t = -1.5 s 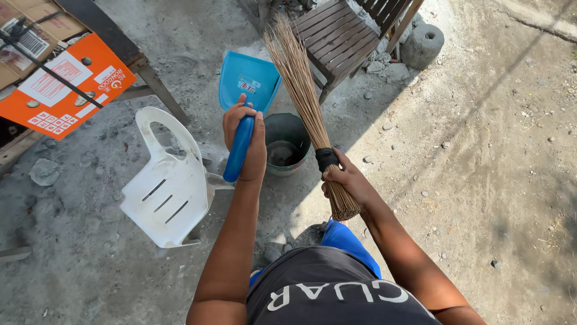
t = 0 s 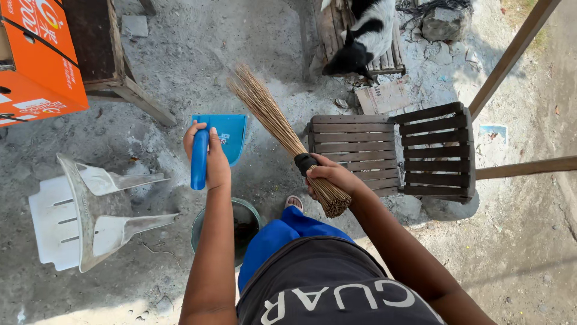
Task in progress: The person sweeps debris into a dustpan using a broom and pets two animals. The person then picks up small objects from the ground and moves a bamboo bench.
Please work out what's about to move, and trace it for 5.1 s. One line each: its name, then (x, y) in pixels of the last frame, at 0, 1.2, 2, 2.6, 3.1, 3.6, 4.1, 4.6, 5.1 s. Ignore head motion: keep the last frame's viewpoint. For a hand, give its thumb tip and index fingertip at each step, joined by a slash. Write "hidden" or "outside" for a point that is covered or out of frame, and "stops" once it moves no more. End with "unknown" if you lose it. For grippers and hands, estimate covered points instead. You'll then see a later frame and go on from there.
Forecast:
stick broom with black binding: (287, 137) (253, 84) (255, 82) (223, 93) (171, 107) (123, 94) (124, 95) (135, 104) (135, 104)
blue long-handled dustpan: (221, 140) (213, 119) (237, 117) (211, 136) (191, 154) (189, 154) (183, 149) (168, 156) (168, 156)
left hand: (214, 128)/(205, 124) (166, 42)/(158, 42) (221, 44)/(216, 36) (164, 62)/(158, 68) (123, 92)/(119, 96) (111, 95)/(84, 96) (80, 82)/(39, 83) (74, 58)/(36, 52) (147, 17)/(145, 4)
right hand: (311, 174)/(307, 155) (247, 67)/(249, 78) (253, 55)/(252, 67) (201, 59)/(201, 64) (148, 80)/(138, 80) (93, 61)/(89, 74) (101, 65)/(112, 81) (101, 59)/(109, 70) (175, 22)/(169, 24)

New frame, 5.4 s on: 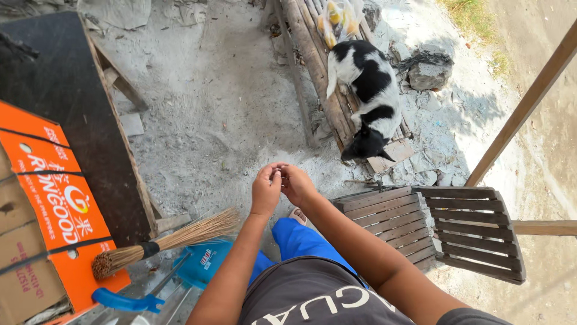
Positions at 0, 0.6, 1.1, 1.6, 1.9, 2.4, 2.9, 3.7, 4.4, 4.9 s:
left hand: (277, 171)/(280, 163) (341, 124)/(344, 117) (357, 129)/(362, 129) (363, 137)/(366, 137) (369, 142)/(371, 143) (370, 146)/(372, 146) (367, 143)/(369, 144) (364, 142)/(362, 145) (359, 165)/(355, 161) (368, 222)/(366, 220)
right hand: (284, 167)/(276, 165) (337, 123)/(332, 119) (355, 135)/(354, 130) (369, 157)/(369, 156) (370, 165)/(370, 164) (363, 163)/(360, 166) (361, 156)/(358, 156) (369, 148)/(367, 148) (351, 178)/(349, 178) (356, 231)/(352, 229)

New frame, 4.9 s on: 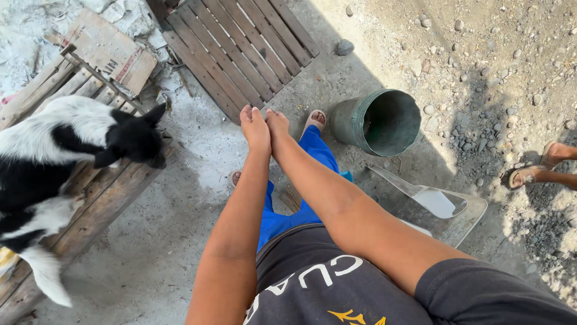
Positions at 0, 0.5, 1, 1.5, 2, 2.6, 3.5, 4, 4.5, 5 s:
small round gray stone: (349, 11) (349, 11) (349, 11) (349, 11) (351, 10) (322, 5) (317, 8) (318, 5) (314, 9) (323, 7)
left hand: (254, 108)/(248, 105) (353, 32)/(351, 30) (335, 18)/(333, 20) (316, 16)/(315, 15) (332, 16)/(329, 17) (312, 22)/(310, 26) (308, 19)/(306, 24) (308, 21)/(306, 27) (307, 18)/(305, 25) (315, 18)/(312, 24)
right hand: (267, 110)/(265, 113) (356, 42)/(352, 44) (333, 26)/(329, 28) (316, 26)/(314, 28) (344, 20)/(356, 16) (321, 15)/(322, 3) (318, 17)/(320, 9) (321, 14)/(318, 4) (316, 15)/(316, 11) (323, 17)/(326, 7)

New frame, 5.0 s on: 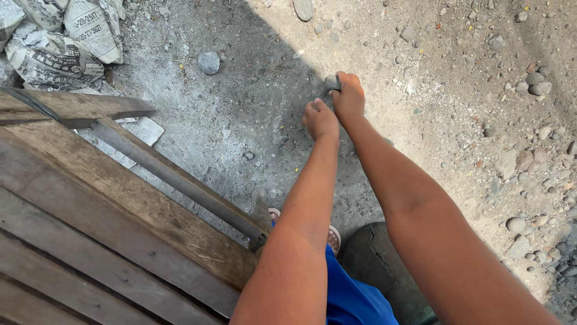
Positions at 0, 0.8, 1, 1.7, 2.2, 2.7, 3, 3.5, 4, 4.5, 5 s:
small round gray stone: (332, 83) (317, 80) (317, 80) (317, 80) hidden hidden hidden hidden hidden hidden hidden
left hand: (317, 99)/(312, 102) (379, 298)/(354, 241) unknown
right hand: (332, 93)/(338, 74) (446, 310)/(457, 235) unknown

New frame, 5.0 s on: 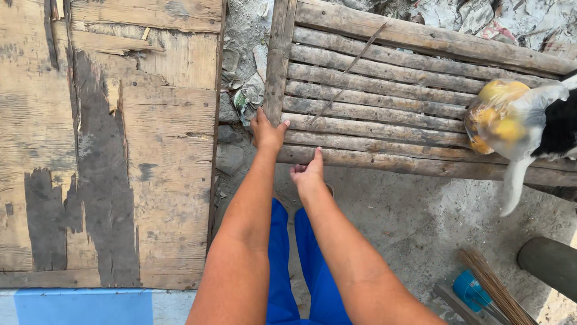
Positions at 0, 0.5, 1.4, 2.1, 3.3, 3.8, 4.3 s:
left hand: (288, 124)/(257, 108) (287, 123)/(261, 110) (286, 129)/(256, 118) (285, 130)/(256, 117) (284, 150)/(258, 138) (281, 151)/(255, 135) (287, 158)/(259, 142)
right hand: (320, 147)/(306, 158) (325, 141)/(308, 141) (324, 144)/(305, 151) (324, 143)/(313, 157) (320, 162)/(309, 167) (316, 161)/(305, 168) (324, 166)/(318, 169)

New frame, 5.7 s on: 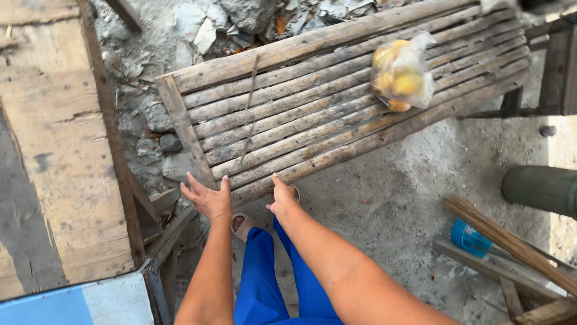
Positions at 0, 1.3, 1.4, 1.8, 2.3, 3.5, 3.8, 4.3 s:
bamboo slat bench: (352, 95) (352, 95) (352, 95) (352, 95) (352, 95) (399, 142) (408, 150) (428, 152)
left hand: (226, 178)/(187, 172) (511, 121)/(503, 112) (509, 112)/(502, 105) (522, 85)/(512, 83) (510, 78)/(500, 79) (487, 193)/(482, 197) (472, 208)/(466, 208) (502, 199)/(486, 192)
right hand: (274, 173)/(285, 185) (520, 118)/(505, 119) (524, 106)/(509, 108) (520, 80)/(511, 85) (500, 53)/(494, 57) (513, 154)/(497, 159) (497, 171)/(484, 179) (517, 145)/(494, 155)

